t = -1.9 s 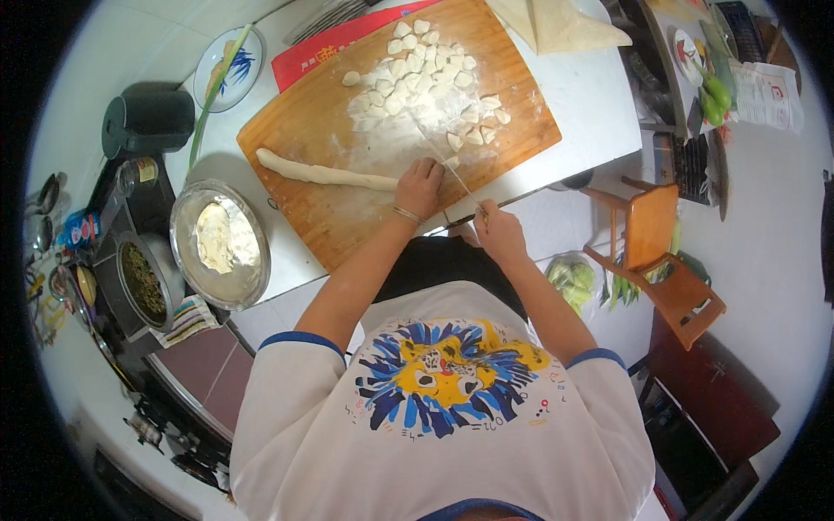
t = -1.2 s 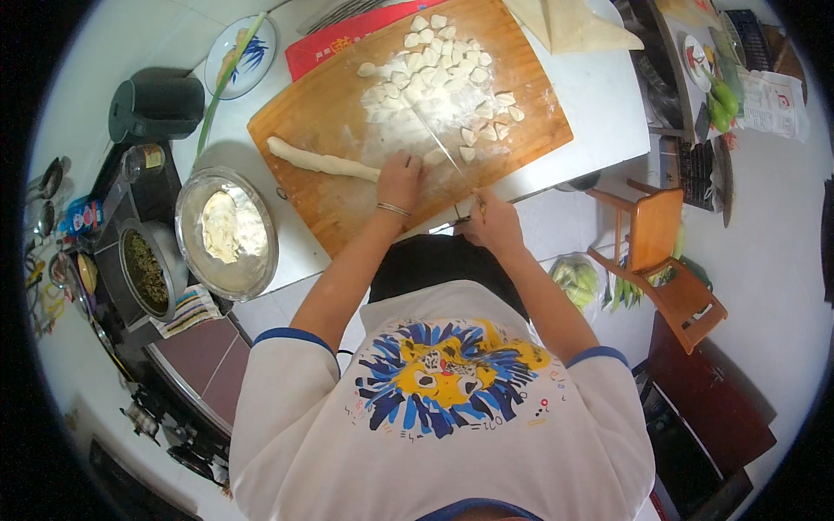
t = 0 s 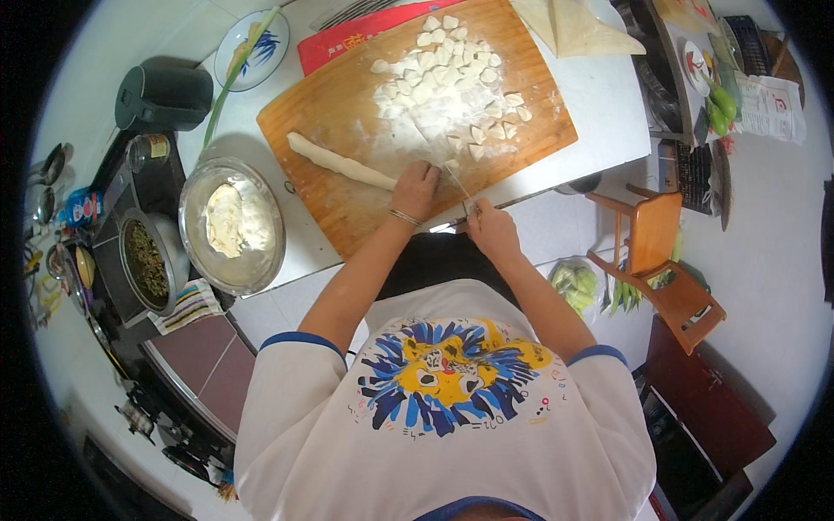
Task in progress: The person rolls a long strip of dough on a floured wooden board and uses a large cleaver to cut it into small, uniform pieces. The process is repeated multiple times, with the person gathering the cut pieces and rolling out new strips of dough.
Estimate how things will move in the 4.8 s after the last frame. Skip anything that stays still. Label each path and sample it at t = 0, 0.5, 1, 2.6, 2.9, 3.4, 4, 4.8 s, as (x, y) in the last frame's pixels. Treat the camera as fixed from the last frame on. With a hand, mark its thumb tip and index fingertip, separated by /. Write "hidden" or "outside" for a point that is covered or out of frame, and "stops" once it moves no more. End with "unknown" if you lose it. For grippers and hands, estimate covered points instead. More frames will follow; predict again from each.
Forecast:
large cleaver with wooden handle: (447, 165) (440, 150) (420, 159) (414, 176) (399, 164) (429, 134) (491, 124) (550, 137)
long strip of dough: (365, 175) (359, 171) (352, 170) (353, 179) stops
left hand: (436, 182)/(435, 170) (418, 179)/(411, 174) (412, 182)/(408, 170) (403, 186)/(396, 178) (398, 191)/(393, 178) (263, 213)/(254, 205) (285, 185)/(284, 183) (460, 120)/(459, 116)
right hand: (470, 212)/(478, 209) (458, 192)/(465, 191) (445, 197)/(454, 193) (435, 210)/(444, 207) (419, 192)/(428, 189) (448, 170)/(453, 169) (498, 162)/(501, 164) (549, 176)/(547, 181)

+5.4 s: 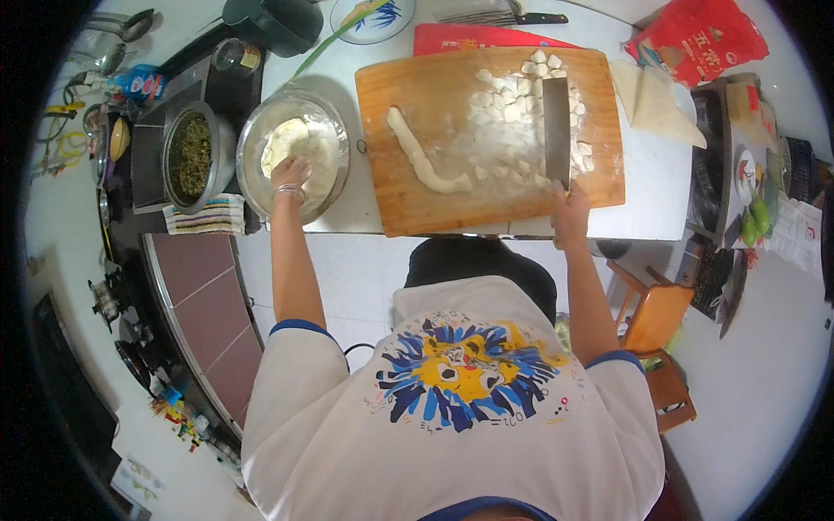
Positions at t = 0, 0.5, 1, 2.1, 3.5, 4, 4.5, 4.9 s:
large cleaver with wooden handle: (558, 147) (592, 179) (614, 192) (622, 188) (625, 187) (608, 163) stops
long strip of dough: (422, 167) (422, 167) (422, 167) (422, 167) (422, 167) (420, 160) (444, 157) (477, 159)
pile of small dough pieces: (526, 111) (526, 111) (539, 112) (539, 103) (528, 92) (542, 96) stops
left hand: (305, 155)/(302, 153) (499, 193)/(506, 170) (530, 171)/(545, 148) (587, 161)/(598, 149) (584, 115)/(599, 98) (429, 171)/(445, 145) (444, 166)/(453, 158) (437, 162)/(444, 146)
right hand: (555, 184)/(554, 187) (578, 215)/(575, 215) (595, 226)/(589, 232) (603, 222)/(597, 227) (607, 221)/(602, 228) (583, 189)/(603, 181) (486, 187)/(488, 167) (531, 175)/(527, 159)

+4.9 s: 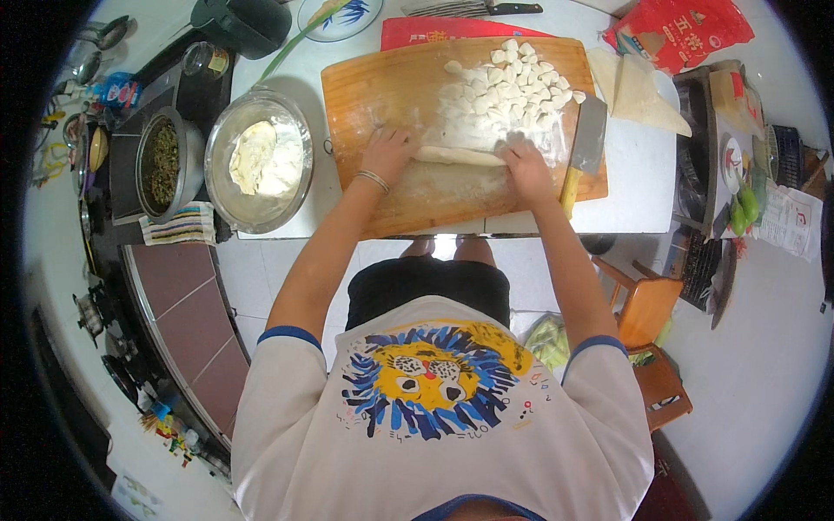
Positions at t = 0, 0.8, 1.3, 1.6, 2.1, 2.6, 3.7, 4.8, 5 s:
long strip of dough: (448, 155) (439, 152) (440, 178) (441, 150) (440, 183) (436, 174) (444, 145) (445, 166) (449, 138)
left hand: (408, 160)/(414, 144) (419, 123)/(405, 97) (408, 179)/(399, 148) (414, 110)/(395, 83) (424, 185)/(420, 158) (396, 179)/(390, 148) (394, 96)/(378, 68) (384, 164)/(383, 134) (386, 106)/(380, 78)
right hand: (507, 170)/(502, 154) (469, 141)/(483, 113) (479, 181)/(488, 151) (488, 129)/(506, 101) (443, 198)/(445, 170) (471, 190)/(478, 160) (505, 132)/(529, 106) (499, 189)/(512, 161) (512, 143)/(530, 117)

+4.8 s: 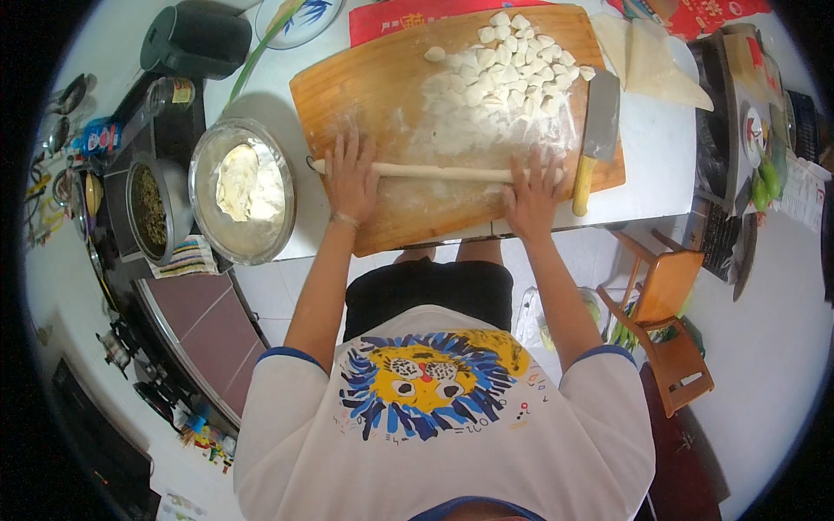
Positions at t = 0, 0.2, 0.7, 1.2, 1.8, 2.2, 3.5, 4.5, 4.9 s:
large cleaver with wooden handle: (598, 139) (598, 139) (598, 139) (598, 138) (606, 155) (563, 183) (545, 168) (540, 182) (534, 175)
long strip of dough: (439, 172) (440, 139) (441, 157) (443, 142) (448, 152) (455, 156) (443, 154) (444, 163) (440, 163)
left hand: (375, 171)/(368, 139) (367, 107)/(355, 77) (355, 136)/(341, 108) (445, 161)/(452, 133) (532, 169)/(538, 154) (528, 170)/(525, 156) (511, 158)/(512, 147) (511, 178)/(520, 168) (508, 179)/(515, 169)
right hand: (504, 184)/(516, 152) (514, 131)/(532, 100) (522, 154)/(540, 126) (576, 159)/(603, 144) (593, 177)/(606, 163) (559, 229)/(560, 219) (548, 220)/(551, 214) (544, 227)/(548, 224) (541, 222)/(546, 220)

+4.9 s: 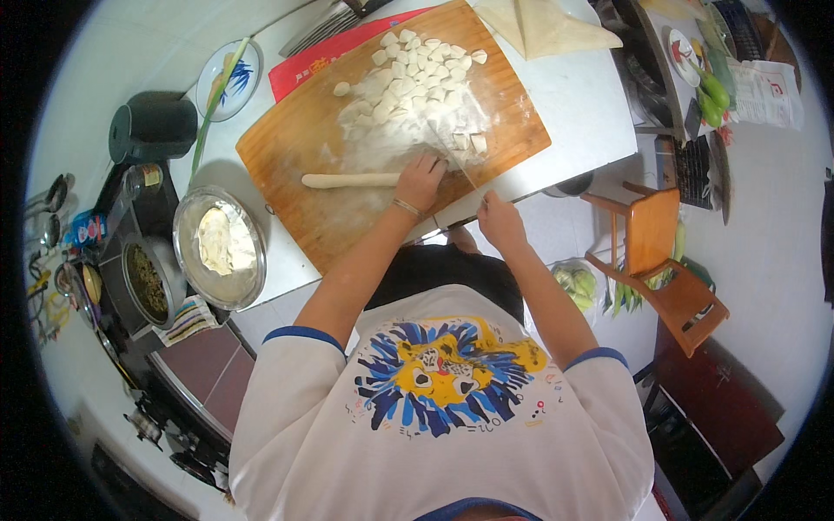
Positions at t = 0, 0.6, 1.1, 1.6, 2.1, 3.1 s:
large cleaver with wooden handle: (461, 165) (444, 162) (444, 152) (431, 174) (416, 164) (404, 181)
long strip of dough: (375, 180) (375, 180) (374, 192) (371, 190) (361, 193) (359, 208)
left hand: (439, 176)/(443, 165) (427, 168)/(423, 159) (420, 190)/(424, 177) (421, 190)/(423, 179) (401, 188)/(395, 185) (401, 201)/(400, 195)
right hand: (482, 205)/(487, 203) (468, 203)/(474, 200) (461, 192)/(467, 188) (456, 216)/(461, 211) (439, 202)/(446, 201) (435, 223)/(442, 219)

